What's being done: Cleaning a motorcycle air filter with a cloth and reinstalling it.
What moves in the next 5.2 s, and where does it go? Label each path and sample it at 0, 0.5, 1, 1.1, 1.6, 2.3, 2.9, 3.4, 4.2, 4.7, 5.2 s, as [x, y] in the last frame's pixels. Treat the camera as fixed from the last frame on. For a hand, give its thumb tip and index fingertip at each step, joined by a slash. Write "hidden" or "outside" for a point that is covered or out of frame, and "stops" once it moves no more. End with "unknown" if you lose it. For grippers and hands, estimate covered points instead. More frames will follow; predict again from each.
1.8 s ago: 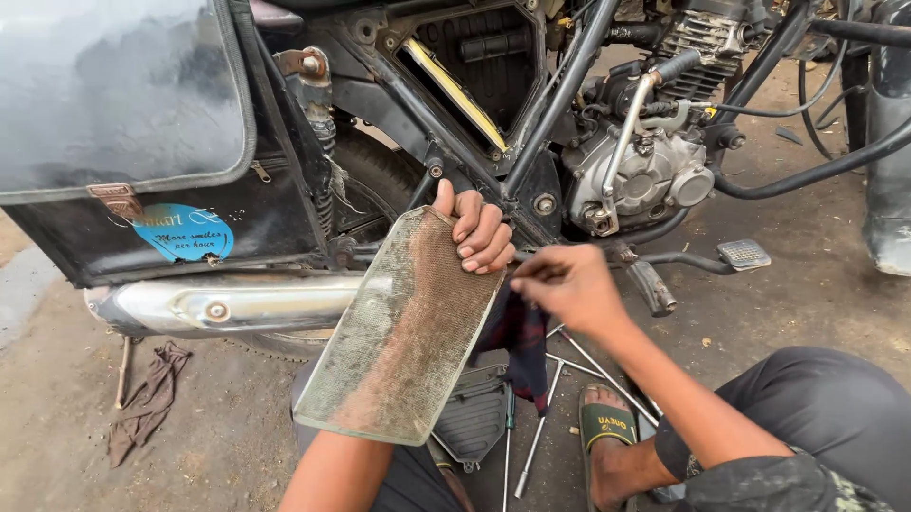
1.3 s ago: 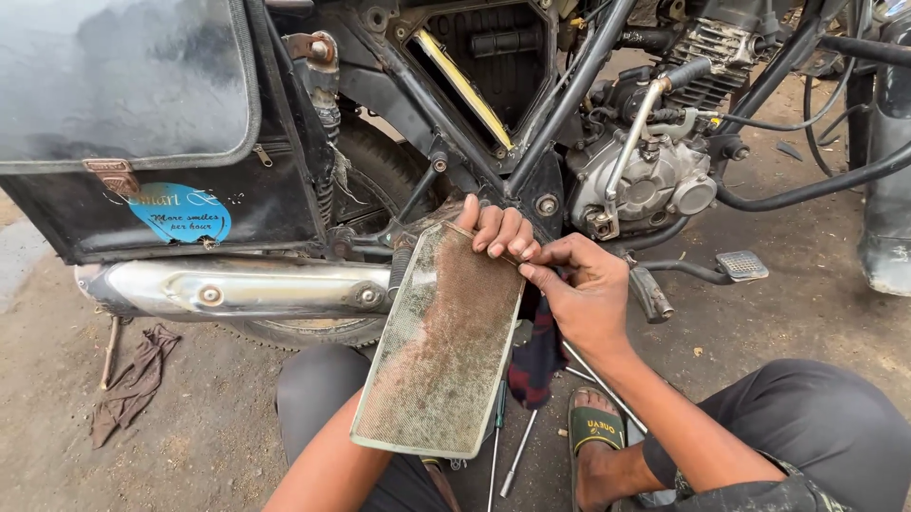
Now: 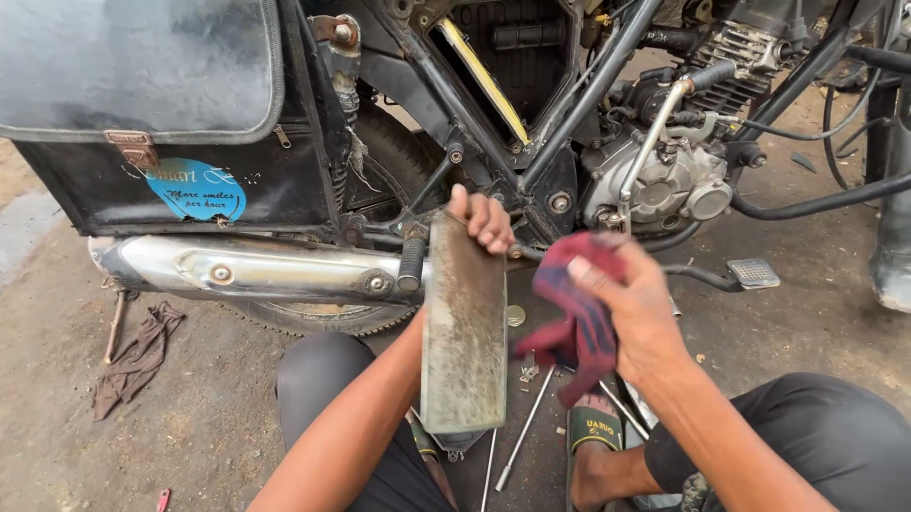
metal mesh air filter screen: [465, 324] [502, 380] [500, 370] [467, 365] [550, 313] [560, 307] [584, 312] [559, 288] [609, 243] [610, 256] [579, 259]
red and navy cloth: [576, 313] [526, 232] [523, 274] [541, 331] [653, 232] [765, 237] [839, 229] [812, 203] [532, 288] [559, 308] [685, 208]
left hand: [458, 185]/[474, 234] [504, 250]/[528, 255] [475, 232]/[508, 229] [488, 222]/[525, 226] [554, 265]/[574, 241] [552, 257]/[564, 252] [563, 269]/[563, 253] [535, 249]/[538, 233] [534, 258]/[526, 248] [545, 270]/[536, 250] [538, 248]/[541, 223]
right hand: [558, 285]/[554, 263] [519, 319]/[514, 247] [507, 287]/[519, 273] [510, 279]/[522, 269] [707, 186]/[670, 207] outside outside [867, 171]/[826, 171] [542, 233]/[531, 217] [547, 226]/[541, 207] [717, 166]/[716, 181]

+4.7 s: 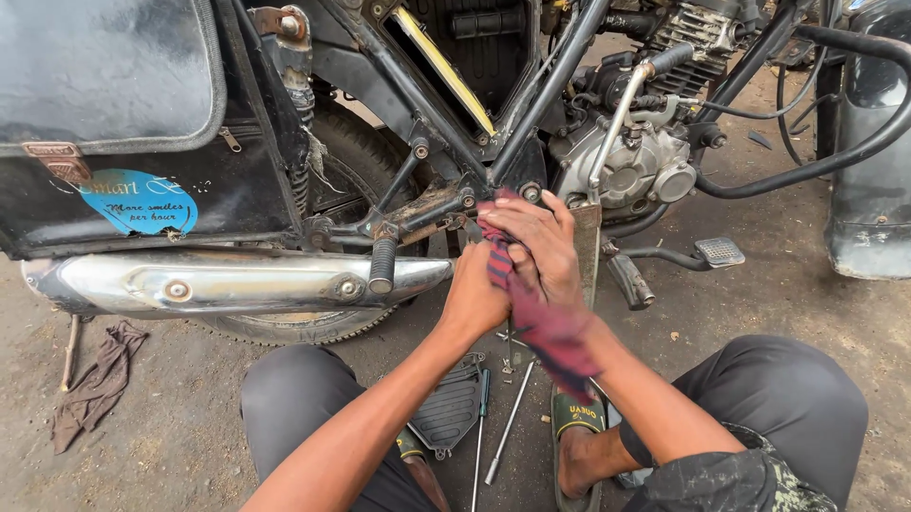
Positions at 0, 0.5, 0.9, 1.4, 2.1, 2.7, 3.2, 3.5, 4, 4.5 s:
metal mesh air filter screen: [584, 253] [554, 258] [516, 233] [474, 227] [480, 247] [507, 243] [553, 244] [570, 200] [545, 191] [531, 180]
red and navy cloth: [538, 310] [653, 201] [564, 299] [462, 314] [543, 230] [584, 239] [688, 168] [514, 236] [492, 281] [516, 278]
left hand: [521, 270]/[511, 251] [513, 250]/[515, 224] [512, 242]/[519, 221] [410, 193]/[430, 191] [436, 195]/[456, 202] [419, 182]/[449, 178] [485, 213]/[520, 214] [481, 209]/[509, 233] [448, 192]/[481, 184] [424, 185]/[443, 152]
right hand: [520, 227]/[513, 208] [680, 158]/[680, 172] [557, 214]/[566, 180] [478, 321]/[468, 299] [508, 281]/[487, 255] [556, 264]/[582, 252] [608, 204]/[618, 195] [518, 256]/[512, 227] [499, 303]/[488, 276] [514, 289]/[513, 256]

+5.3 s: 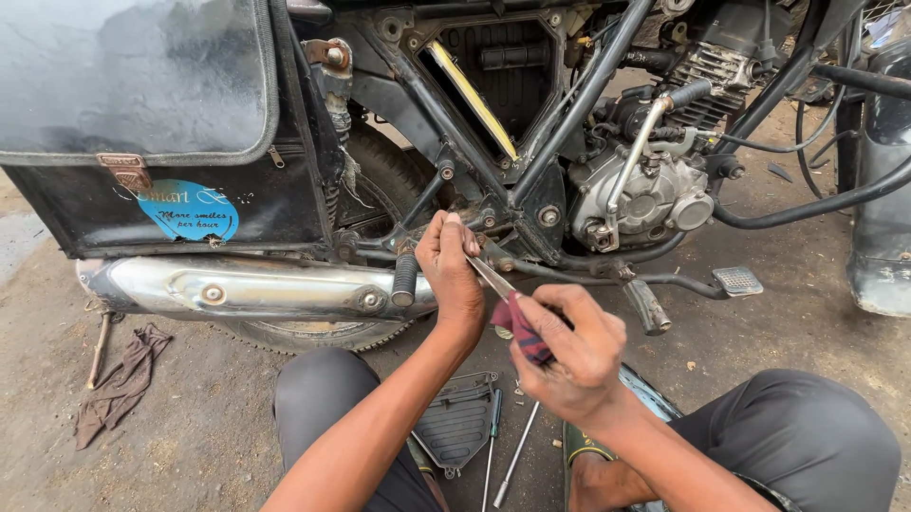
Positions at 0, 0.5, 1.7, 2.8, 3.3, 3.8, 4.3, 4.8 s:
metal mesh air filter screen: [494, 282] [515, 279] [527, 377] [513, 315] [568, 320] [638, 278] [592, 305] [656, 197]
red and navy cloth: [521, 327] [555, 304] [555, 273] [498, 252] [560, 235] [500, 277] [564, 242] [436, 188]
left hand: [454, 214]/[461, 242] [466, 210]/[464, 247] [524, 266]/[569, 269] [468, 215]/[494, 235] [555, 256]/[583, 231] [495, 210]/[470, 240] [579, 258]/[573, 232] [441, 178]/[461, 192]
right hand: [514, 339]/[516, 300] [556, 303]/[559, 289] [542, 265]/[536, 248] [518, 321]/[516, 248] [605, 261]/[602, 234] [662, 247]/[665, 220] [597, 262]/[603, 246] [702, 178]/[710, 171]

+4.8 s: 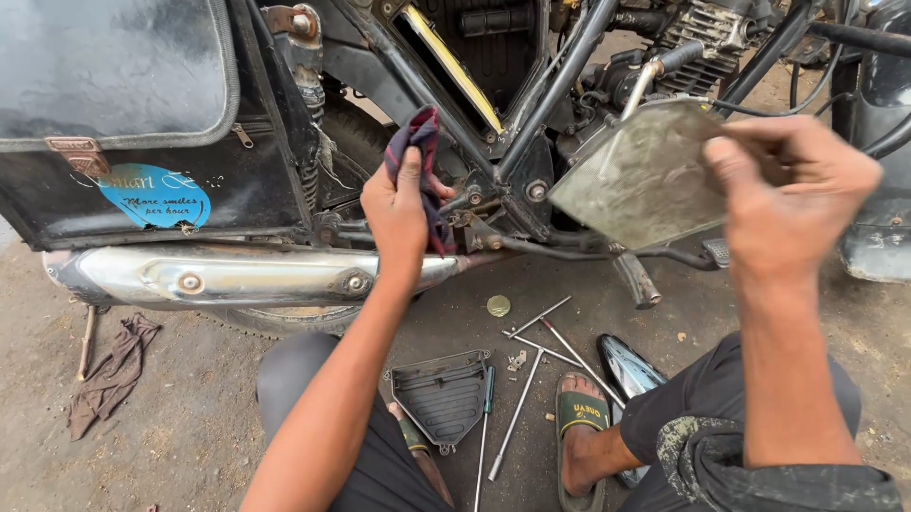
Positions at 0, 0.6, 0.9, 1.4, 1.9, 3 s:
metal mesh air filter screen: [648, 174] [598, 258] [585, 288] [634, 191] [607, 210] [437, 121]
red and navy cloth: [420, 171] [541, 211] [525, 245] [505, 248] [450, 200] hidden
left hand: [424, 160]/[447, 174] [533, 209]/[541, 195] [528, 245]/[540, 233] [497, 233]/[516, 224] [447, 207]/[450, 192] [449, 136]/[427, 121]
right hand: [695, 153]/[703, 145] [623, 202]/[626, 186] [609, 227]/[614, 209] [688, 166]/[697, 157] [675, 151]/[692, 144] [491, 202]/[461, 139]

